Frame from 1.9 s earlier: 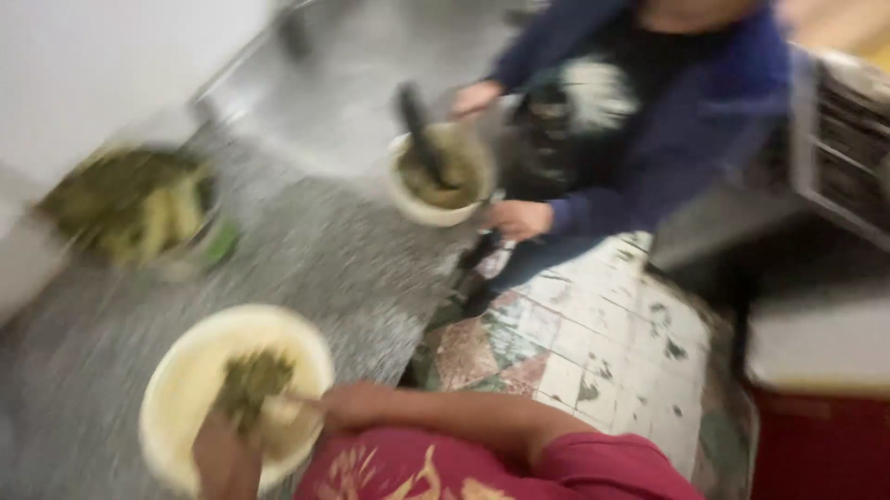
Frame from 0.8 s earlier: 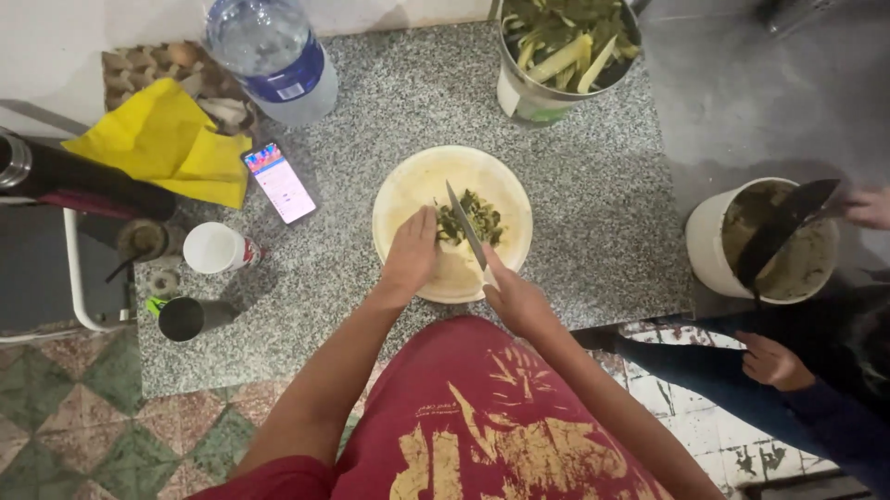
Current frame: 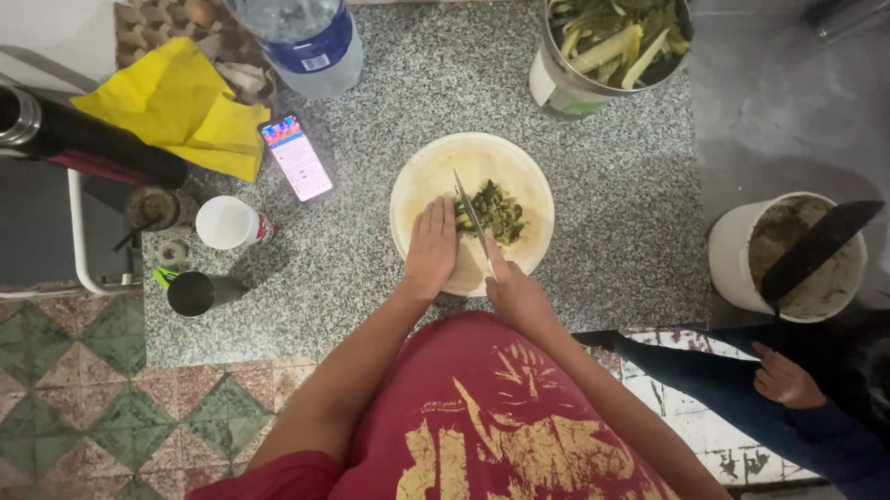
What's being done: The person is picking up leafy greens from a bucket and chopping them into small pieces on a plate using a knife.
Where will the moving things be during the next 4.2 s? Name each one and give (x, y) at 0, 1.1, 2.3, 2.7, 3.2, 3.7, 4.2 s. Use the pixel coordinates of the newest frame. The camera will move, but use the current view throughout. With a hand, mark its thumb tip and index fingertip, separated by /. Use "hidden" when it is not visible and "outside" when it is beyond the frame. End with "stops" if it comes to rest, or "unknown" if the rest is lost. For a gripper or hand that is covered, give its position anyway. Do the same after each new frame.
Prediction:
left hand: (462, 237)/(450, 201) (454, 235)/(456, 213) (462, 234)/(460, 224) (462, 233)/(459, 227) (461, 242)/(454, 223) (457, 236)/(452, 218) (458, 238)/(452, 232)

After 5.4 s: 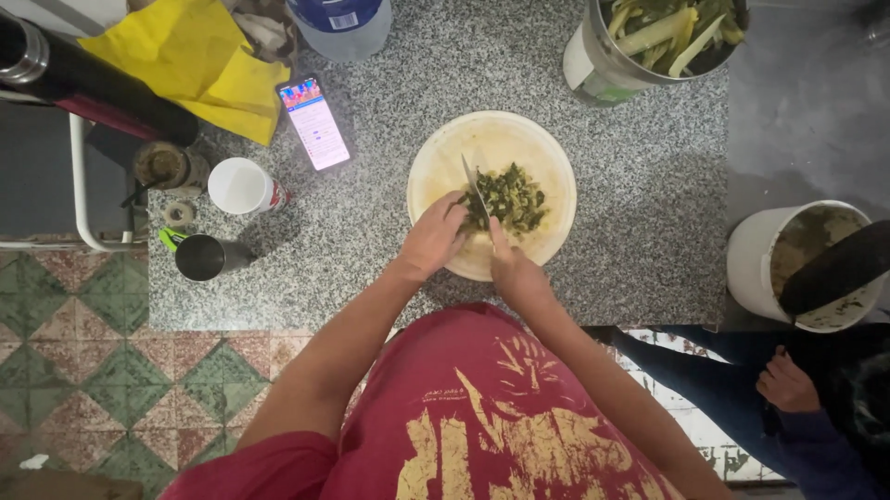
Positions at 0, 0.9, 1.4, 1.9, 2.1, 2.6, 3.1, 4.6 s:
kitchen knife with white handle: (481, 206) (479, 201) (488, 206) (491, 212) (487, 208) (491, 204) (478, 204) (468, 191)
left hand: (469, 232)/(467, 211) (467, 221)/(464, 204) (473, 218)/(465, 203) (471, 207)/(464, 191) (469, 210)/(465, 190) (465, 213)/(466, 183) (467, 213)/(466, 204) (466, 216)/(466, 204)
right hand: (499, 267)/(491, 219) (491, 262)/(487, 216) (504, 271)/(503, 226) (504, 272)/(504, 223) (501, 266)/(501, 221) (505, 269)/(506, 220) (493, 266)/(490, 215) (480, 250)/(478, 203)

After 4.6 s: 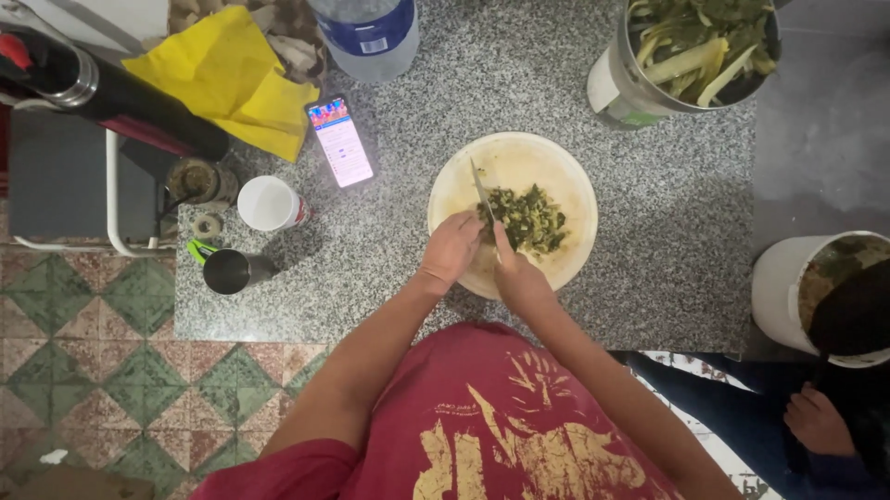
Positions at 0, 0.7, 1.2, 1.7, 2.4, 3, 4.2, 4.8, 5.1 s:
kitchen knife with white handle: (488, 212) (486, 206) (490, 212) (486, 211) (488, 209) (486, 214) (530, 215) (548, 221) (560, 224)
right hand: (498, 271)/(498, 225) (500, 268)/(501, 220) (504, 271)/(496, 232) (498, 265)/(498, 221) (503, 268)/(500, 224) (503, 276)/(496, 234) (542, 281)/(542, 233) (552, 283)/(556, 237) (560, 289)/(565, 240)

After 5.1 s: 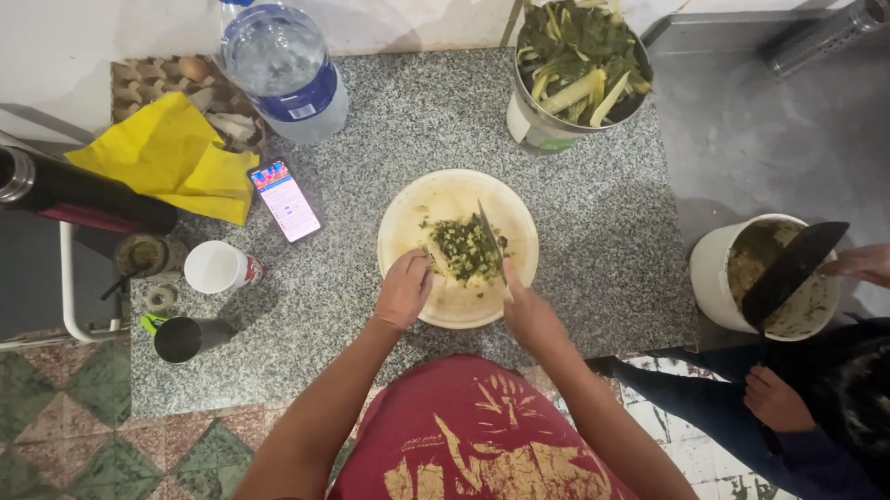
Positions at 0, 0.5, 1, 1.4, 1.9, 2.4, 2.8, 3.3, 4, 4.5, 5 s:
kitchen knife with white handle: (494, 247) (505, 250) (489, 258) (484, 254) (465, 249) (463, 260) (464, 256) (461, 255) (467, 252) (463, 264) (446, 264)
left hand: (433, 274)/(431, 263) (422, 230)/(423, 217) (439, 235)/(449, 220) (451, 241)/(455, 230) (430, 236)/(434, 230) (440, 251)/(444, 241) (443, 251)/(445, 237) (444, 253)/(445, 239) (429, 253)/(435, 232) (438, 272)/(431, 256) (446, 272)/(442, 266)
right hand: (504, 308)/(501, 262) (514, 308)/(515, 266) (504, 315)/(499, 268) (502, 316)/(495, 267) (488, 305)/(475, 263) (489, 309)/(472, 264) (488, 317)/(472, 271) (478, 312)/(471, 265) (483, 307)/(475, 265) (477, 318)/(472, 272) (462, 323)/(455, 275)

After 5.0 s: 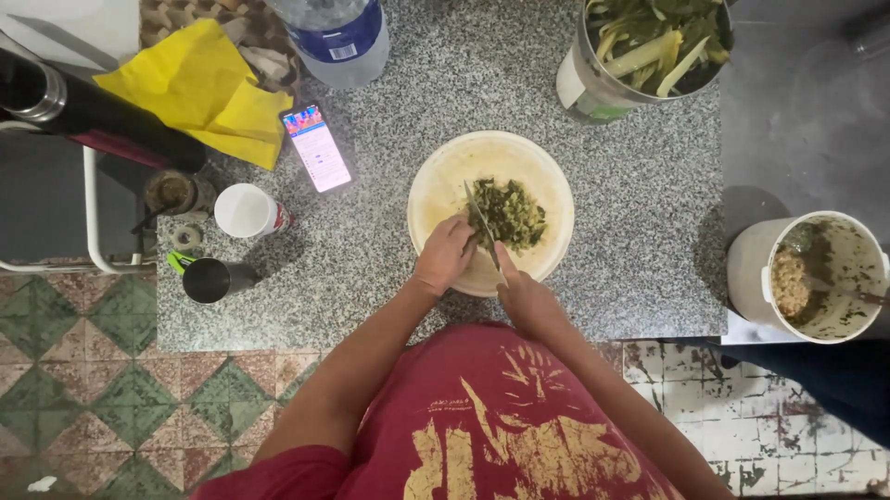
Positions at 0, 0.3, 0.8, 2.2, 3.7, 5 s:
kitchen knife with white handle: (487, 229) (479, 218) (479, 219) (483, 228) (470, 218) (474, 232)
right hand: (498, 291)/(495, 242) (488, 275)/(486, 229) (492, 274)/(488, 229) (492, 287)/(492, 237) (485, 280)/(480, 231) (493, 292)/(490, 245)

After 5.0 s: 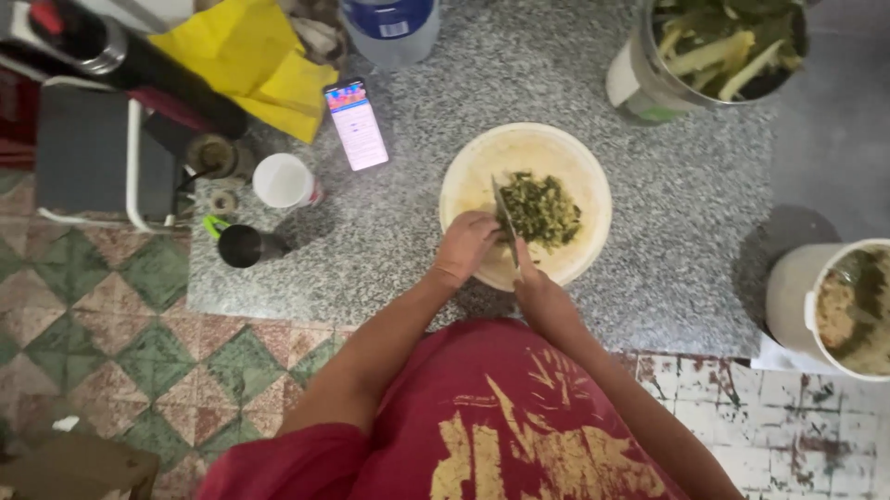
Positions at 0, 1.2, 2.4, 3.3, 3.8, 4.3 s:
kitchen knife with white handle: (508, 225) (508, 223) (499, 234) (491, 221) (495, 235) (547, 210)
left hand: (502, 236)/(502, 231) (501, 235)/(505, 221) (492, 236)/(494, 232) (487, 236)/(486, 233) (479, 241)/(479, 240) (480, 241)/(484, 233)
right hand: (521, 288)/(523, 240) (515, 287)/(519, 238) (508, 294)/(509, 245) (504, 276)/(506, 230) (514, 295)/(507, 250) (558, 270)/(557, 227)

